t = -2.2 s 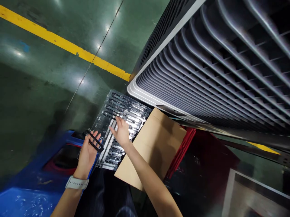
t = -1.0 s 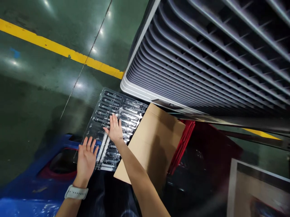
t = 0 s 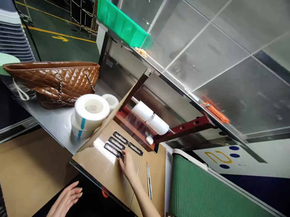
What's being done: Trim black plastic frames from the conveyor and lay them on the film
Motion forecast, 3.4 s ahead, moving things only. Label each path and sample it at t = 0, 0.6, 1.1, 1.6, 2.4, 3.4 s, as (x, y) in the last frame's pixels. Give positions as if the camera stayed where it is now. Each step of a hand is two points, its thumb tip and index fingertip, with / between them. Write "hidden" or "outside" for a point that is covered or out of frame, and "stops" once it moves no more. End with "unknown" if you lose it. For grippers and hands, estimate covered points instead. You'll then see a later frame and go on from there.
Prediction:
black plastic frame: (113, 149) (105, 163) (94, 166) (83, 174) outside outside
black plastic frame: (116, 143) (116, 143) (116, 143) (98, 170) outside outside
left hand: (73, 182)/(79, 179) (102, 160)/(105, 156) (94, 158)/(99, 153) (91, 166)/(87, 161) outside outside
right hand: (121, 159)/(121, 151) (111, 176)/(115, 173) (124, 151)/(124, 146) (103, 177)/(105, 179) outside outside

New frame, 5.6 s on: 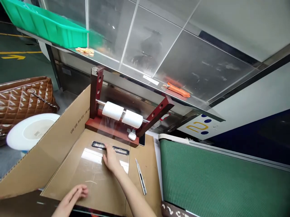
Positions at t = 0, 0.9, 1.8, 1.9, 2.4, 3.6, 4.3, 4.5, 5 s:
black plastic frame: (100, 146) (96, 149) (76, 188) (77, 190) (80, 184) (74, 194) (71, 192) stops
black plastic frame: (121, 151) (121, 151) (121, 151) (121, 151) (121, 151) (119, 150) (115, 160) (116, 161) (116, 174)
clear film strip from a roll: (121, 164) (121, 164) (121, 164) (121, 164) (121, 164) (121, 164) (120, 143) (118, 145) (117, 155)
right hand: (105, 156)/(103, 144) (101, 152)/(100, 142) (84, 180)/(84, 179) (81, 180)/(80, 172) (94, 178)/(101, 165) (120, 151)/(121, 147) (121, 170)/(121, 158) (121, 172)/(120, 159) (124, 183)/(121, 168)

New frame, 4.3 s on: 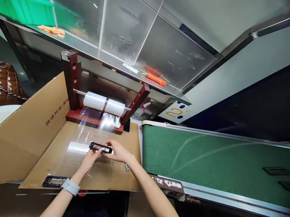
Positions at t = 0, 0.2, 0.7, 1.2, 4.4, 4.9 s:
black plastic frame: (101, 148) (101, 148) (102, 159) (96, 186) (102, 187) (102, 187)
black plastic frame: hidden hidden hidden hidden (129, 203) (97, 174)
clear film strip from a roll: (106, 133) (105, 135) (105, 144) (102, 156) (109, 148) (109, 148)
left hand: (101, 147)/(101, 144) (100, 147)/(101, 143) (85, 159)/(87, 154) (77, 188)/(77, 180) unknown
right hand: (106, 155)/(105, 144) (105, 157)/(105, 146) (109, 165)/(106, 153) (105, 190)/(100, 179) (154, 215)/(163, 202) unknown

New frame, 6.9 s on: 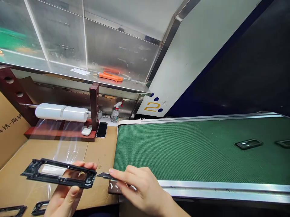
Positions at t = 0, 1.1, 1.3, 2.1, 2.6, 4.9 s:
black plastic frame: (60, 173) (60, 175) (56, 177) (63, 170) (52, 212) hidden
silver utility knife: (113, 178) (118, 191) (115, 191) (99, 164) hidden hidden
left hand: (77, 179)/(80, 163) (80, 178)/(81, 162) (79, 181)/(80, 165) (64, 171)/(72, 163) (41, 194)/(55, 199) unknown
right hand: (120, 180)/(109, 170) (116, 190)/(108, 174) (114, 190)/(107, 174) (101, 162)/(104, 150) (72, 195)/(70, 184) (187, 117)/(186, 114)

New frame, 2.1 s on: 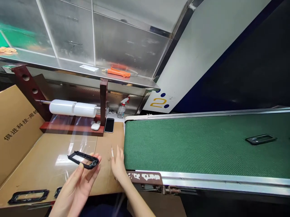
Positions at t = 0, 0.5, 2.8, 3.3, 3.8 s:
black plastic frame: (83, 160) (74, 196) hidden hidden (74, 175)
black plastic frame: hidden hidden (192, 109) hidden (47, 169)
left hand: (84, 161)/(90, 154) (64, 180)/(76, 186) unknown
right hand: (112, 156)/(114, 145) (90, 183)/(87, 173) (197, 113)/(196, 109) unknown

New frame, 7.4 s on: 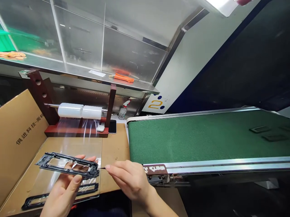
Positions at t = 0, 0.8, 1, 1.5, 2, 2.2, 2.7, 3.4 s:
black plastic frame: (68, 165) (98, 163) (102, 163) (112, 152) (84, 158) (75, 160) (67, 200) (53, 184)
silver utility knife: (111, 169) (139, 163) (141, 163) (150, 172) (118, 172) (114, 169) (112, 166) (112, 166)
left hand: (80, 168)/(80, 156) (111, 165)/(105, 154) (115, 166)/(108, 154) (124, 154)/(116, 143) unknown
right hand: (113, 174)/(105, 167) (143, 166)/(135, 160) (144, 166)/(136, 162) (147, 168)/(135, 161) (116, 157)/(115, 152) (113, 163)/(113, 157) (84, 188)/(81, 176) (60, 188)/(61, 178)

